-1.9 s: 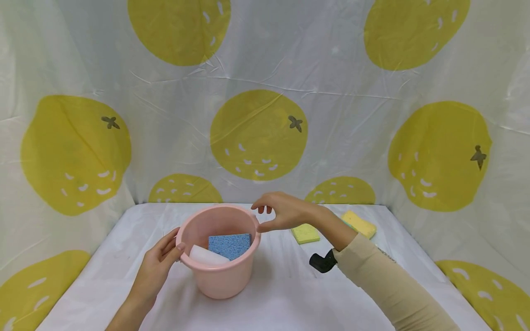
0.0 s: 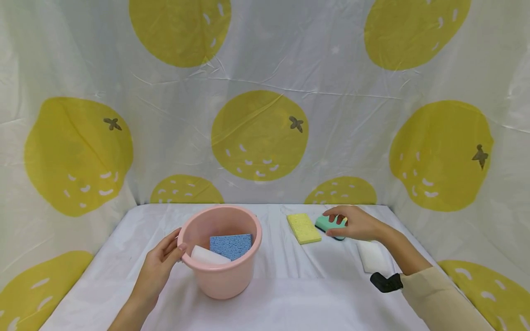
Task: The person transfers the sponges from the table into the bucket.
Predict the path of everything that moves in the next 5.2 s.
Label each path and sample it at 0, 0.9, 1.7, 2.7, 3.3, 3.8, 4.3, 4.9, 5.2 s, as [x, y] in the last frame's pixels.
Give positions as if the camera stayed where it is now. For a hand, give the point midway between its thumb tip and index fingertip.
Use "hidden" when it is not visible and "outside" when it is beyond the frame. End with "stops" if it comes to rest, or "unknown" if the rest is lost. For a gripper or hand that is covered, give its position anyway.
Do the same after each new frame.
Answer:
white sponge: [372, 257] [372, 257] [372, 257] [371, 257] [371, 256] [368, 248] [353, 235] [332, 225] [324, 223]
right hand: [331, 226] [354, 235] [370, 244] [375, 252] [375, 250] [372, 244] [358, 234] [337, 222] [328, 221]

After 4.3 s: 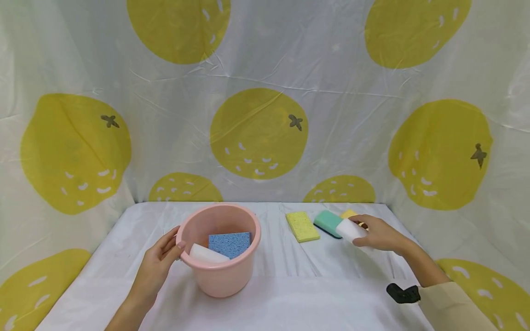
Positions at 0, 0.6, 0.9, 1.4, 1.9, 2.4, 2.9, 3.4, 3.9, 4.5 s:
white sponge: [353, 234] [331, 223] [324, 221] [300, 217] [274, 212] [241, 218] [225, 224] [221, 229] [221, 251] [221, 251]
right hand: [357, 233] [336, 221] [327, 219] [303, 216] [274, 211] [243, 216] [224, 224] [221, 230] [229, 225] [248, 220]

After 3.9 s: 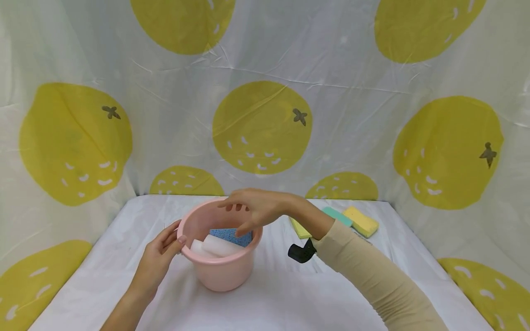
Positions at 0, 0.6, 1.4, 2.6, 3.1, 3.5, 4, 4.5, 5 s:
right hand: [232, 221] [251, 216] [279, 215] [310, 210] [325, 207] [336, 208] [345, 208] [357, 213] [366, 218]

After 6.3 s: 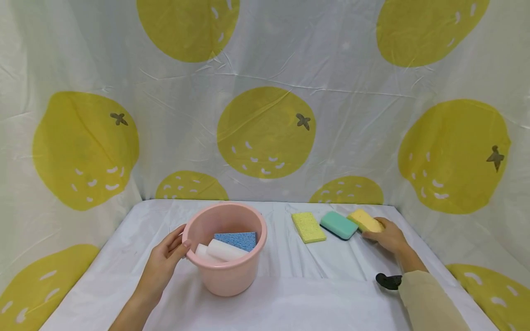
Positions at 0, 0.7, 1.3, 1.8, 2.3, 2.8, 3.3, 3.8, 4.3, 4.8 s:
thick golden-yellow sponge: [366, 222] [365, 216] [355, 206] [343, 203] [326, 201] [303, 197] [277, 198] [247, 205] [234, 211] [231, 230]
right hand: [377, 227] [375, 220] [365, 210] [353, 206] [336, 205] [312, 201] [285, 203] [257, 210] [243, 215] [247, 206]

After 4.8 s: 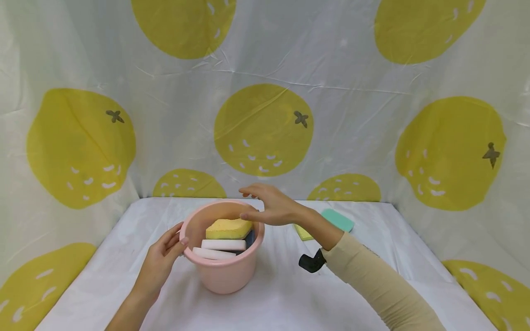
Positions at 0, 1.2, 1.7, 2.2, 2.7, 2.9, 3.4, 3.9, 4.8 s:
right hand: [244, 204] [285, 201] [303, 199] [320, 199] [334, 205] [338, 208] [343, 218] [342, 224] [348, 218]

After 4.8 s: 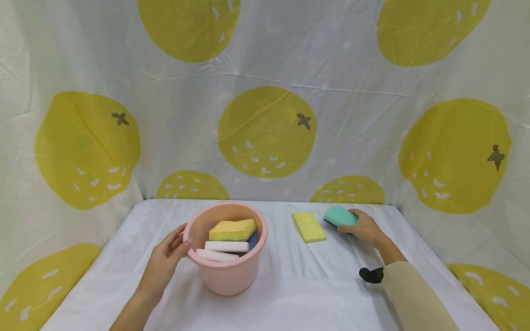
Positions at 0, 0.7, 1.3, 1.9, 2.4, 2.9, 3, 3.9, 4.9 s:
green sponge with dark scouring pad: [340, 217] [336, 212] [314, 203] [284, 194] [258, 194] [235, 202] [232, 203] [227, 221] [227, 221]
right hand: [351, 220] [344, 213] [321, 204] [290, 196] [263, 196] [240, 203] [237, 204] [234, 201] [266, 198]

